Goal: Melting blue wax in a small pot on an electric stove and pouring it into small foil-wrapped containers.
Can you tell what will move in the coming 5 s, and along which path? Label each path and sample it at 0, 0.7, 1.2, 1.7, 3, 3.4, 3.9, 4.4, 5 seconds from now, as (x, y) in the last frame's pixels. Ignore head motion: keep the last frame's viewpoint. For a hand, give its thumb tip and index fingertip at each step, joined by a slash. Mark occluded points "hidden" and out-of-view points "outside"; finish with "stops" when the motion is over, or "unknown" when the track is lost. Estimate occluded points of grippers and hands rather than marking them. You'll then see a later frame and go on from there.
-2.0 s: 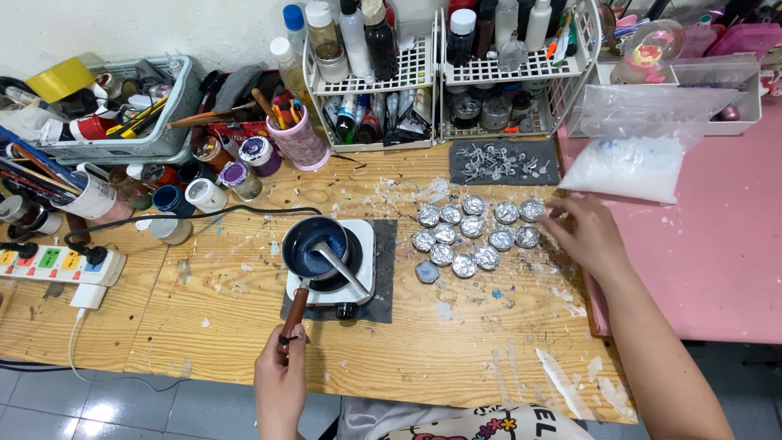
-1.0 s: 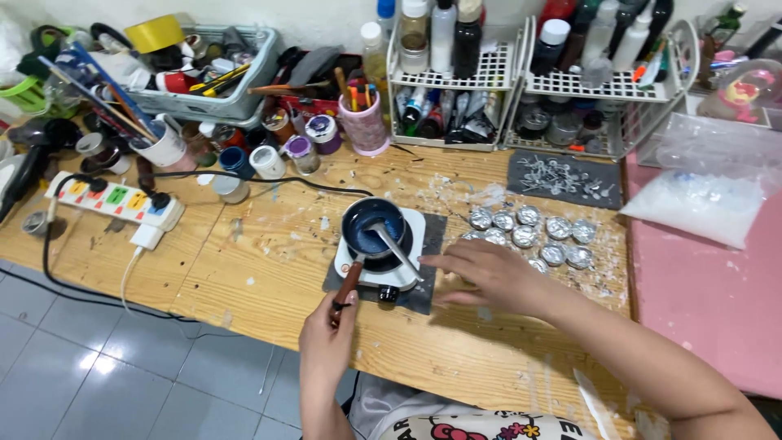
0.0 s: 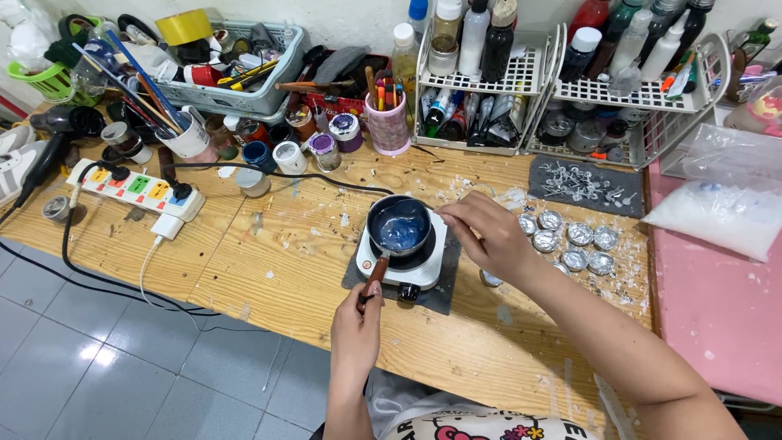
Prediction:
small dark blue pot with wooden handle: (398, 227) (397, 227) (435, 223) (496, 243) (499, 247) (494, 249) (490, 253) (487, 252) (498, 255)
metal spoon: (434, 215) (434, 214) (474, 205) (542, 227) (545, 222) (571, 200) (567, 204) (565, 203) (536, 239)
left hand: (378, 286)/(377, 303) (378, 286)/(381, 301) (409, 288)/(411, 298) (463, 307)/(465, 320) (469, 308)/(470, 324) (463, 310)/(465, 324) (458, 314)/(461, 330) (456, 314)/(459, 330) (466, 315)/(467, 332)
right hand: (447, 218)/(442, 210) (461, 200)/(451, 201) (512, 195)/(502, 193) (574, 230)/(566, 221) (609, 195)/(594, 201) (638, 175)/(622, 182) (611, 187)/(601, 191) (598, 203)/(588, 206) (568, 238)/(564, 236)

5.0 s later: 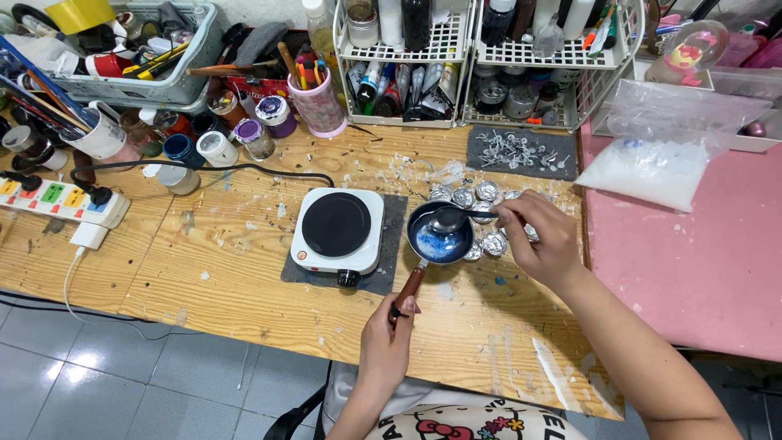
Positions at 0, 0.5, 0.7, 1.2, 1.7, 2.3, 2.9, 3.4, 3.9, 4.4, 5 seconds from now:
small dark blue pot with wooden handle: (440, 235) (439, 235) (437, 239) (424, 253) (422, 257) (425, 256) (429, 257) (429, 257) (426, 260) (423, 265) (422, 265)
metal spoon: (470, 215) (476, 215) (490, 200) (498, 178) (480, 175) (468, 208) (459, 232) (464, 226) (477, 187) (479, 175) (473, 175)
left hand: (412, 299)/(416, 315) (412, 300)/(417, 317) (409, 303)/(413, 318) (394, 320)/(398, 335) (391, 325)/(397, 339) (395, 323)/(400, 336) (398, 324)/(402, 338) (398, 324)/(403, 338) (395, 328)/(398, 343) stops
right hand: (500, 211)/(496, 209) (525, 185)/(515, 190) (550, 167)/(537, 175) (553, 149)/(541, 157) (515, 166)/(510, 166) (533, 190)/(524, 194) (504, 203)/(494, 207) (510, 198)/(499, 201) (533, 155)/(520, 162) (516, 155)/(508, 160) (510, 171)/(503, 175)

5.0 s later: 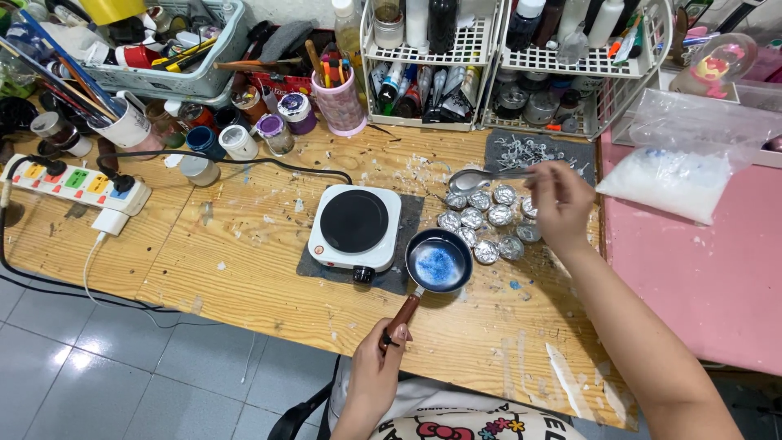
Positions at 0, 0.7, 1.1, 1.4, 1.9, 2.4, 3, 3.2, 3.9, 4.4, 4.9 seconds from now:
small dark blue pot with wooden handle: (437, 263) (443, 264) (441, 263) (437, 269) (432, 273) (430, 272) (431, 270) (433, 270) (433, 270) (424, 278) (413, 284)
metal spoon: (494, 176) (470, 245) (471, 241) (487, 213) (494, 200) (491, 200) (487, 209) (473, 233) (462, 249) (484, 226) (498, 217)
left hand: (405, 326)/(406, 340) (409, 327)/(409, 343) (407, 328)/(408, 343) (402, 332)/(404, 348) (394, 339)/(398, 347) (394, 337)/(397, 350) (393, 334)/(398, 347) (396, 333)/(399, 347) (397, 334)/(401, 348) (387, 341)/(392, 357) (375, 350)/(380, 365)
right hand: (531, 173)/(524, 177) (499, 237)/(495, 238) (517, 210)/(506, 216) (544, 181)/(531, 190) (544, 176)/(534, 181) (521, 193)/(517, 194) (551, 201)/(541, 201) (522, 230)/(512, 234) (505, 220)/(495, 224) (543, 195)/(532, 201) (552, 189)/(540, 196)

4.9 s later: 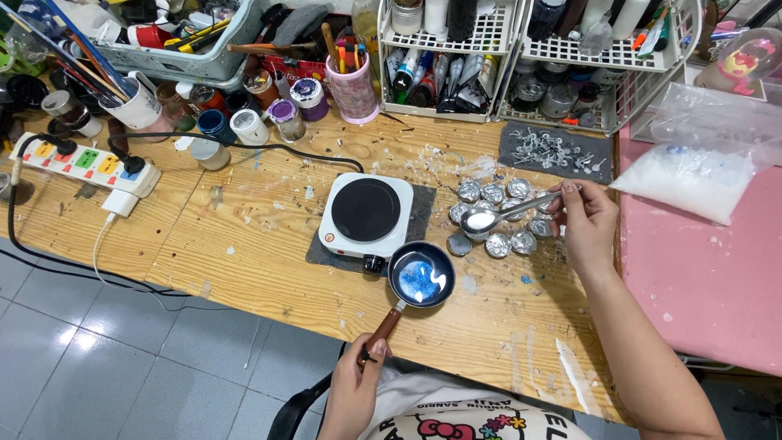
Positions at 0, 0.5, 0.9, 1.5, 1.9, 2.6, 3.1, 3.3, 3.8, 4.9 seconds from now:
small dark blue pot with wooden handle: (422, 276) (425, 274) (429, 269) (447, 259) (452, 257) (444, 257) (438, 258) (438, 257) (450, 252) (454, 250)
metal spoon: (510, 211) (517, 207) (513, 212) (489, 235) (485, 239) (515, 217) (521, 207) (518, 205) (510, 216) (508, 218)
left hand: (382, 341)/(386, 356) (385, 338)/(390, 353) (391, 332)/(396, 349) (408, 321)/(410, 335) (413, 318)/(414, 333) (406, 320)/(410, 334) (398, 321)/(402, 337) (398, 320)/(402, 338) (410, 315)/(413, 327) (415, 310)/(416, 326)
right hand: (568, 183)/(554, 191) (564, 189)/(555, 192) (544, 213)/(540, 217) (535, 232)/(527, 236) (528, 221)/(520, 221) (583, 191)/(568, 196) (569, 191)/(561, 194) (556, 198)/(549, 201) (581, 213)/(573, 211) (571, 187)/(557, 195)

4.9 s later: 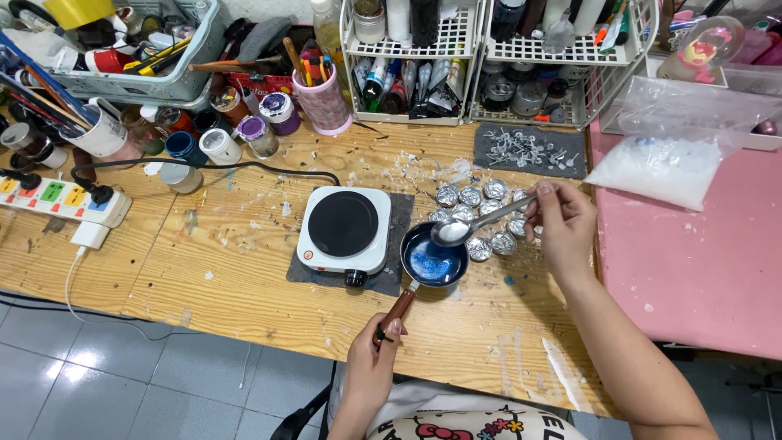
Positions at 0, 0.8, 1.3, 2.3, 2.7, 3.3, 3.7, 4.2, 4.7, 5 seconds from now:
small dark blue pot with wooden handle: (434, 257) (428, 259) (430, 257) (440, 252) (440, 252) (430, 257) (432, 253) (445, 244) stops
metal spoon: (484, 220) (506, 191) (507, 194) (474, 234) (482, 226) (507, 195) (503, 194) (488, 221) (478, 231) (487, 221)
left hand: (398, 320)/(402, 335) (390, 326)/(396, 340) (393, 323)/(398, 338) (404, 317)/(408, 332) (403, 318)/(408, 333) (395, 323)/(400, 338) (396, 320)/(402, 333) (408, 310)/(415, 321) stops
right hand: (542, 186)/(529, 194) (545, 176)/(538, 178) (559, 186)/(550, 190) (521, 208)/(510, 212) (534, 196)/(522, 203) (555, 177)/(547, 180) (542, 188)/(537, 191) (529, 220)/(522, 223) (527, 201)/(517, 206) (544, 189)/(531, 196)

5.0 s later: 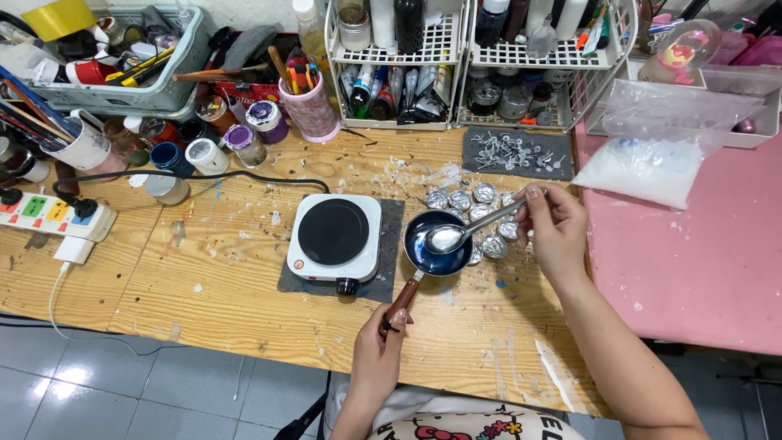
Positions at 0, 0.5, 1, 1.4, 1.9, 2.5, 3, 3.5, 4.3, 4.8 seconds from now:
small dark blue pot with wooden handle: (437, 244) (437, 238) (439, 233) (444, 233) (454, 231) (454, 233) (442, 236) (438, 238) (444, 235) (444, 234)
metal spoon: (477, 224) (530, 188) (529, 190) (535, 187) (498, 215) (492, 222) (521, 201) (528, 192) (497, 208) (478, 226)
left hand: (404, 312)/(409, 324) (402, 305)/(410, 317) (405, 300)/(412, 311) (408, 298)/(416, 311) (418, 296)/(424, 308) (418, 299)/(424, 306) (408, 303)/(415, 314) (404, 304)/(412, 318) (410, 301)/(419, 312) (411, 302)/(418, 311)
right hand: (531, 190)/(519, 198) (595, 162)/(580, 169) (570, 177)/(562, 178) (582, 183)/(574, 184) (520, 223)/(518, 220) (543, 198)/(532, 201) (593, 175)/(575, 181) (579, 174)/(567, 178) (547, 201)/(538, 200) (516, 205)/(508, 205)

